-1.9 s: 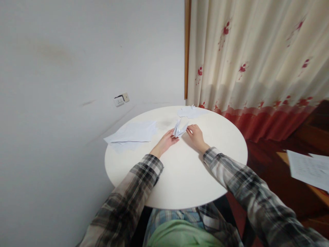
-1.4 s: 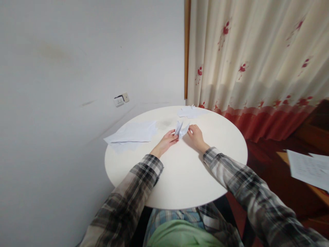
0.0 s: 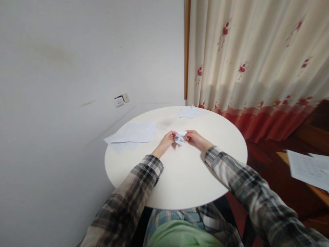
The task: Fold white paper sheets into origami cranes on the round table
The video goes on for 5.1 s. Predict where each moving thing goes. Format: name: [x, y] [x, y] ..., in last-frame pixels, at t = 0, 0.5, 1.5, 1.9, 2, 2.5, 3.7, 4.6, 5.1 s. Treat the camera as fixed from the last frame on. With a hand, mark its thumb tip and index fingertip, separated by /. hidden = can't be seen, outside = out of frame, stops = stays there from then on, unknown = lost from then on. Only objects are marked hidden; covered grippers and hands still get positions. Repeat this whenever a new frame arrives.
right hand: [185, 137]/[185, 136] [184, 136]/[182, 136] [185, 136]/[186, 139] [185, 136]/[189, 139] [185, 136]/[190, 139] [186, 138]/[193, 140] [185, 135]/[187, 138] [186, 134]/[193, 136] [186, 134]/[191, 136]

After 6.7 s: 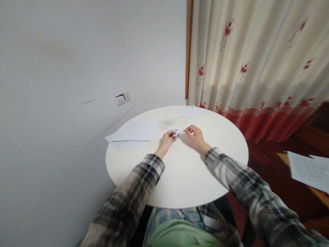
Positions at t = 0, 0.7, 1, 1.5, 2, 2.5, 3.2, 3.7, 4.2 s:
left hand: [178, 136]/[178, 132] [180, 137]/[180, 133] [180, 137]/[180, 133] [177, 135]/[177, 132] [170, 135]/[174, 129] stops
right hand: [186, 131]/[185, 132] [187, 130]/[188, 134] [187, 130]/[188, 133] [189, 127]/[189, 130] [179, 136]/[175, 140] [178, 136]/[175, 142] [178, 141]/[177, 137] [178, 141]/[179, 138] [179, 137]/[178, 137]

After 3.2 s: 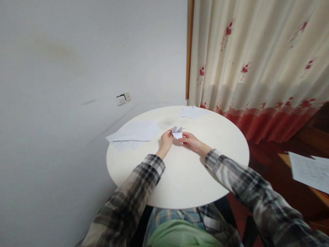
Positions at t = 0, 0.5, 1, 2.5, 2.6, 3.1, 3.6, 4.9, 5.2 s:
left hand: [172, 135]/[176, 130] [172, 135]/[176, 129] [173, 135]/[177, 130] [173, 135]/[177, 130] [173, 135]/[177, 129] [174, 135]/[179, 129] [175, 135]/[180, 130] [179, 136]/[180, 134] [180, 137]/[180, 134]
right hand: [179, 141]/[178, 137] [179, 141]/[179, 138] [179, 137]/[178, 137] [182, 137]/[182, 136] [183, 135]/[182, 136] [181, 139]/[180, 138] [183, 141]/[182, 139] [185, 133]/[184, 136] [186, 132]/[184, 132]

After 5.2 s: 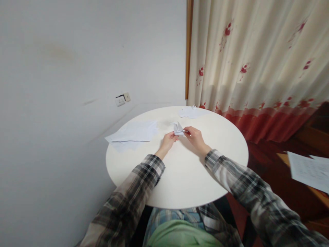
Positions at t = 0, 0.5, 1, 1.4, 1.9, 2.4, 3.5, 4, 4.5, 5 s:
right hand: [185, 132]/[183, 132] [185, 133]/[182, 132] [185, 132]/[183, 131] [185, 132]/[183, 132] [187, 129]/[185, 126] [192, 126]/[190, 124] [185, 130]/[186, 127] [184, 131]/[184, 128] [185, 130]/[186, 131] [185, 130]/[185, 132]

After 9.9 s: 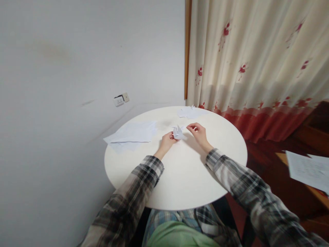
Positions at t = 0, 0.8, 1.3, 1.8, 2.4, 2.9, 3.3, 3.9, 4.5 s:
left hand: [180, 140]/[179, 134] [179, 138]/[179, 138] [178, 138]/[175, 138] [176, 133]/[174, 134] [176, 133]/[175, 133] [178, 135]/[176, 134] [176, 134]/[175, 133] [179, 136]/[178, 134] [178, 137]/[178, 135]
right hand: [188, 128]/[188, 128] [184, 136]/[185, 137] [185, 137]/[187, 138] [187, 134]/[185, 133] [185, 136]/[184, 135] [186, 136]/[185, 135] [186, 136]/[184, 134] [186, 137]/[184, 136] [186, 138]/[186, 137]

